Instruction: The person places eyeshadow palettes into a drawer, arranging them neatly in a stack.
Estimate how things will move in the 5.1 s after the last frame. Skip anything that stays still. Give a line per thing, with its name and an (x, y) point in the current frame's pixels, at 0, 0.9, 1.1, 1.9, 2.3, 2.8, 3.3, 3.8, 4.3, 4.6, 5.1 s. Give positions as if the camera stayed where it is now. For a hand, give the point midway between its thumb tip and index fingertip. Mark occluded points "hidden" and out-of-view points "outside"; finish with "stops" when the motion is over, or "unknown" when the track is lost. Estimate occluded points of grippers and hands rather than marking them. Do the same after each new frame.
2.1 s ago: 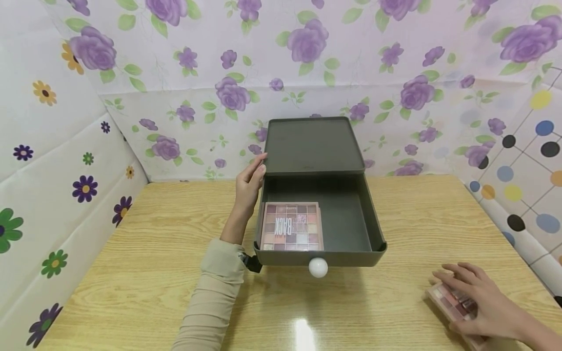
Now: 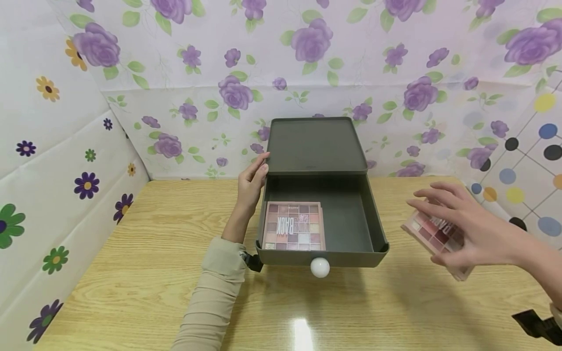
pink eyeshadow palette: (437, 237) (391, 218) (380, 216) (335, 216) (310, 222) (298, 227) (303, 219) (300, 221) (294, 223) stops
right hand: (411, 227) (370, 214) (360, 212) (314, 214) (294, 222) (283, 226) (303, 215) (304, 215) (297, 218) (295, 219) (310, 214)

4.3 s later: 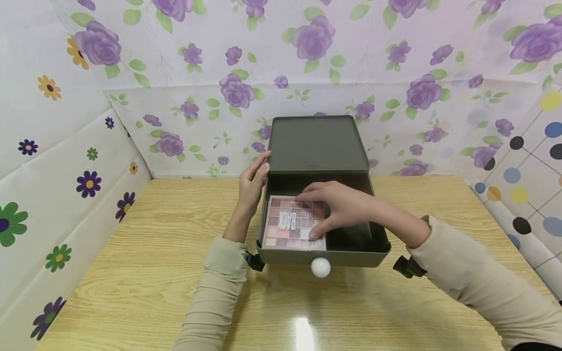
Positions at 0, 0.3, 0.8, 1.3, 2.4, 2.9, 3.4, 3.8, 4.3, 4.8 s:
pink eyeshadow palette: (295, 222) (294, 223) (295, 223) (295, 223) (295, 223) (296, 216) (295, 209) (294, 201) (294, 191) (294, 182)
dark green drawer with white knob: (328, 234) (328, 234) (328, 234) (328, 234) (331, 229) (330, 223) (328, 217) (326, 212) (324, 205) (320, 197)
right hand: (298, 217) (296, 219) (311, 213) (324, 238) (315, 267) (317, 257) (315, 246) (314, 237) (311, 223) (310, 210)

